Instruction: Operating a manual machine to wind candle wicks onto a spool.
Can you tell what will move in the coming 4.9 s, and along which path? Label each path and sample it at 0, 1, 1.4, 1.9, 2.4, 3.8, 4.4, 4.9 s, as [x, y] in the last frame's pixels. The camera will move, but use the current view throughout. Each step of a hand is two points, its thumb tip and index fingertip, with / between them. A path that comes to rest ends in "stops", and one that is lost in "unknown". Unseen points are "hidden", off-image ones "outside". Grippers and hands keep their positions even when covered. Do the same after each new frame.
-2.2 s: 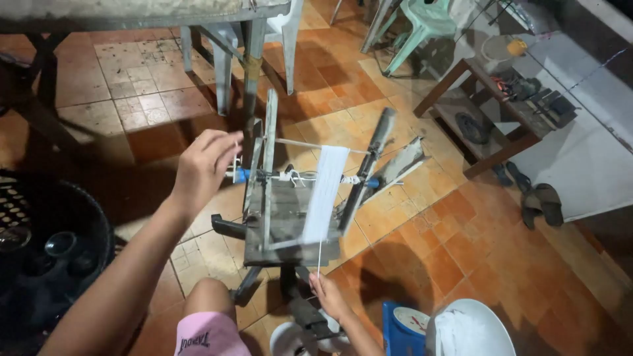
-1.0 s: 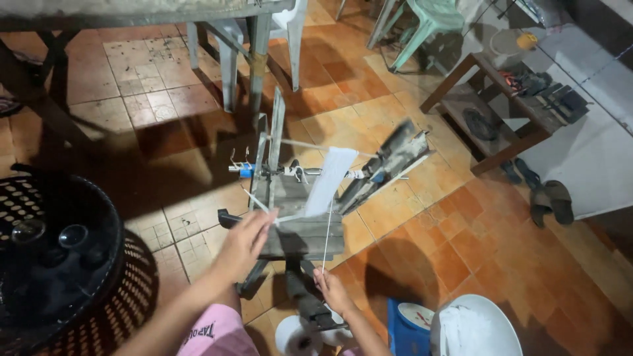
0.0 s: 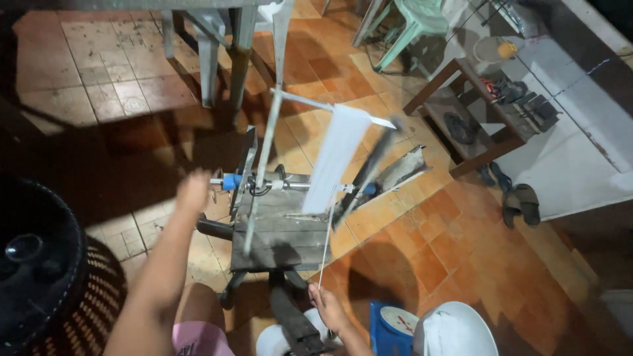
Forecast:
metal winding reel with white wick: [312, 173] [316, 202] [311, 173] [314, 199] [314, 206] [320, 193] [317, 173] [318, 204]
thin metal crank handle: [212, 186] [221, 141] [213, 187] [242, 225] [218, 140] [229, 150] [214, 181] [245, 223]
white wick strand: [325, 252] [334, 275] [320, 255] [321, 251] [325, 284] [314, 272] [328, 247] [322, 255]
left hand: [199, 186]/[207, 180] [214, 105]/[219, 92] [212, 185]/[211, 181] [264, 260]/[267, 241] [216, 103]/[219, 98] [226, 129]/[218, 135] [213, 159]/[215, 165] [254, 251]/[267, 229]
right hand: [312, 286]/[313, 302] [313, 287]/[306, 287] [309, 286]/[310, 301] [307, 290]/[309, 305] [308, 288]/[312, 302] [306, 286]/[309, 298] [312, 283]/[313, 294] [312, 293]/[311, 305]

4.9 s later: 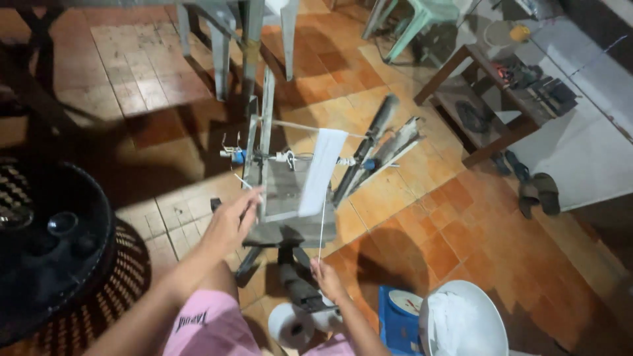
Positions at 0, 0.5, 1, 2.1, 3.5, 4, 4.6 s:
metal winding reel with white wick: [310, 166] [312, 164] [316, 150] [312, 175] [310, 158] [316, 174] [318, 160]
thin metal crank handle: [243, 182] [224, 108] [221, 167] [219, 115] [249, 126] [229, 116] [235, 181]
white wick strand: [322, 227] [325, 253] [323, 229] [334, 253] [319, 242] [338, 245] [328, 215]
left hand: [252, 207]/[263, 189] [222, 81]/[220, 69] [212, 171]/[216, 179] [203, 99]/[212, 73] [249, 141]/[250, 133] [222, 109]/[231, 101] [238, 217]/[244, 200]

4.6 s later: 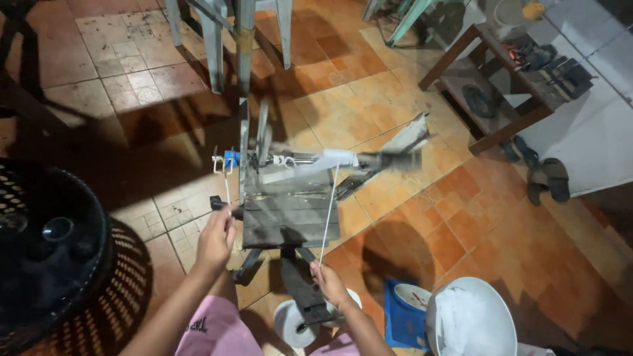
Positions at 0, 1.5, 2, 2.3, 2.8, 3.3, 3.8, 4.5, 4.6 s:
metal winding reel with white wick: [316, 161] [312, 163] [310, 168] [324, 177] [318, 162] [308, 167] [323, 148] [307, 171] [307, 169]
thin metal crank handle: [226, 188] [232, 196] [218, 114] [218, 120] [234, 195] [209, 129] [210, 140] [218, 157] [213, 136]
white wick strand: [328, 218] [328, 220] [324, 256] [344, 243] [331, 219] [322, 248] [341, 221] [322, 243] [322, 245]
left hand: [232, 226]/[238, 208] [243, 230]/[250, 221] [219, 92]/[214, 86] [204, 111]/[214, 91] [247, 228]/[235, 206] [210, 116]/[208, 106] [195, 136]/[197, 128] [233, 180]/[236, 168] [214, 120]/[215, 109]
right hand: [312, 264]/[315, 277] [315, 264]/[316, 277] [315, 262]/[313, 274] [326, 262]/[317, 258] [316, 266]/[318, 279] [314, 265]/[314, 277] [316, 261]/[316, 273] [313, 266]/[313, 280] [314, 266]/[314, 279]

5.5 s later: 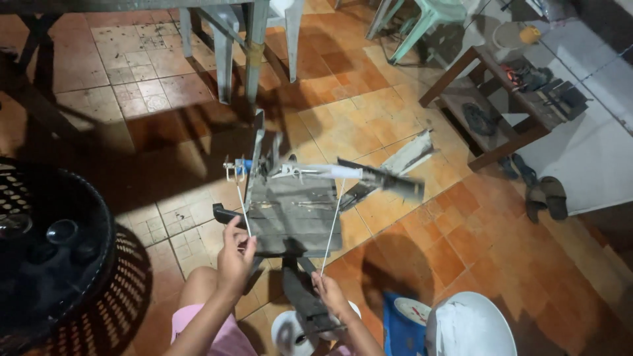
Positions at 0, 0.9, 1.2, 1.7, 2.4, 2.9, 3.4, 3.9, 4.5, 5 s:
metal winding reel with white wick: [321, 172] [336, 166] [317, 176] [317, 175] [319, 161] [323, 179] [320, 189] [321, 182] [317, 180] [325, 194]
thin metal crank handle: [242, 205] [229, 146] [237, 199] [239, 158] [224, 177] [250, 196] [226, 123] [240, 199] [233, 165] [225, 132]
white wick strand: [332, 227] [340, 237] [329, 235] [323, 248] [324, 240] [328, 234] [339, 270] [335, 236] [332, 245] [352, 256]
left hand: [252, 239]/[238, 218] [220, 139]/[221, 139] [242, 224]/[239, 210] [244, 149]/[243, 142] [227, 178]/[225, 181] [257, 217]/[266, 195] [212, 106]/[226, 88] [246, 219]/[243, 217] [232, 153]/[230, 154] [211, 108]/[219, 98]
right hand: [314, 273]/[316, 287] [314, 272]/[316, 285] [314, 273]/[318, 288] [314, 270]/[316, 283] [312, 271]/[314, 284] [316, 276]/[317, 290] [318, 270]/[322, 281] [321, 275]/[324, 286] [338, 265]/[318, 278] [337, 262]/[321, 277]

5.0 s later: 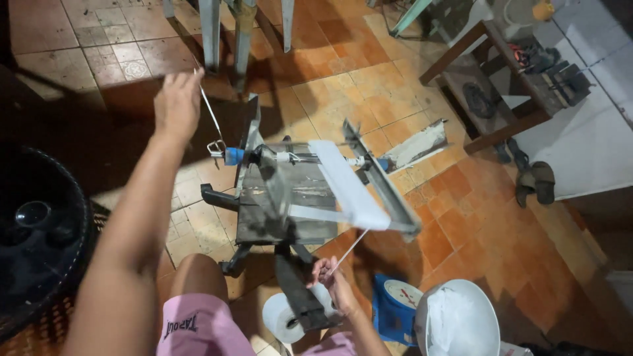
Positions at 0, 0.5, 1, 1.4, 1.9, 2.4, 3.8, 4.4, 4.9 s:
metal winding reel with white wick: [321, 183] [315, 173] [317, 182] [328, 183] [319, 173] [320, 188] [320, 177] [319, 170] [315, 168]
thin metal crank handle: [211, 112] [229, 193] [225, 139] [215, 118] [231, 207] [212, 131] [261, 188] [254, 180] [250, 185]
white wick strand: [349, 251] [335, 225] [329, 249] [352, 242] [335, 221] [326, 262] [327, 231] stops
left hand: [193, 84]/[202, 72] [235, 227]/[227, 204] [231, 119]/[227, 120] [198, 108]/[209, 85] [244, 245]/[231, 215] [208, 101]/[202, 72] [256, 221]/[282, 197] [280, 205]/[290, 196] [269, 209]/[283, 195]
right hand: [334, 258]/[316, 272] [338, 256]/[317, 272] [333, 255]/[320, 275] [317, 265]/[319, 271] [319, 268]/[323, 278] [315, 270]/[320, 282] [310, 273]/[316, 285] [314, 269]/[314, 276] [306, 273]/[309, 284]

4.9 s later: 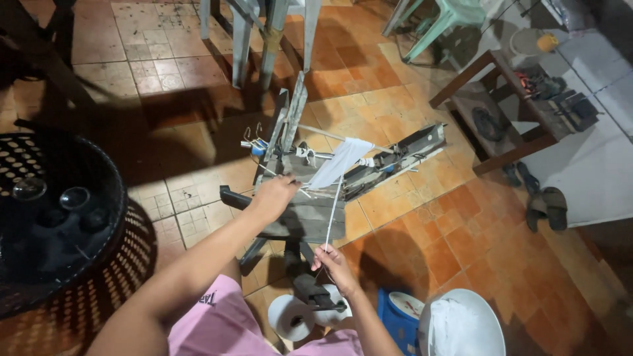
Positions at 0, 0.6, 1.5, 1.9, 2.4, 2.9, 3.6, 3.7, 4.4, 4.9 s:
metal winding reel with white wick: [328, 161] [327, 168] [332, 160] [329, 164] [336, 177] [330, 155] [335, 167] [333, 175] [332, 159] [332, 167]
thin metal crank handle: [271, 172] [254, 100] [253, 183] [252, 124] [251, 108] [251, 177] [246, 107] [244, 104] [259, 183] [259, 127]
white wick strand: [333, 213] [328, 244] [330, 208] [326, 232] [347, 243] [334, 222] [326, 247] [337, 250] [335, 216] [328, 245]
left hand: [286, 195]/[299, 183] [258, 90]/[257, 63] [253, 215]/[261, 203] [257, 120]/[249, 116] [242, 97]/[252, 80] [248, 201]/[249, 201] [247, 78]/[243, 65] [238, 77]/[242, 67] [273, 219]/[270, 198] [268, 103]/[262, 107]
right hand: [315, 249]/[318, 260] [313, 250]/[316, 259] [308, 255]/[311, 262] [313, 254]/[315, 261] [318, 263]/[318, 261] [318, 256]/[322, 265] stops

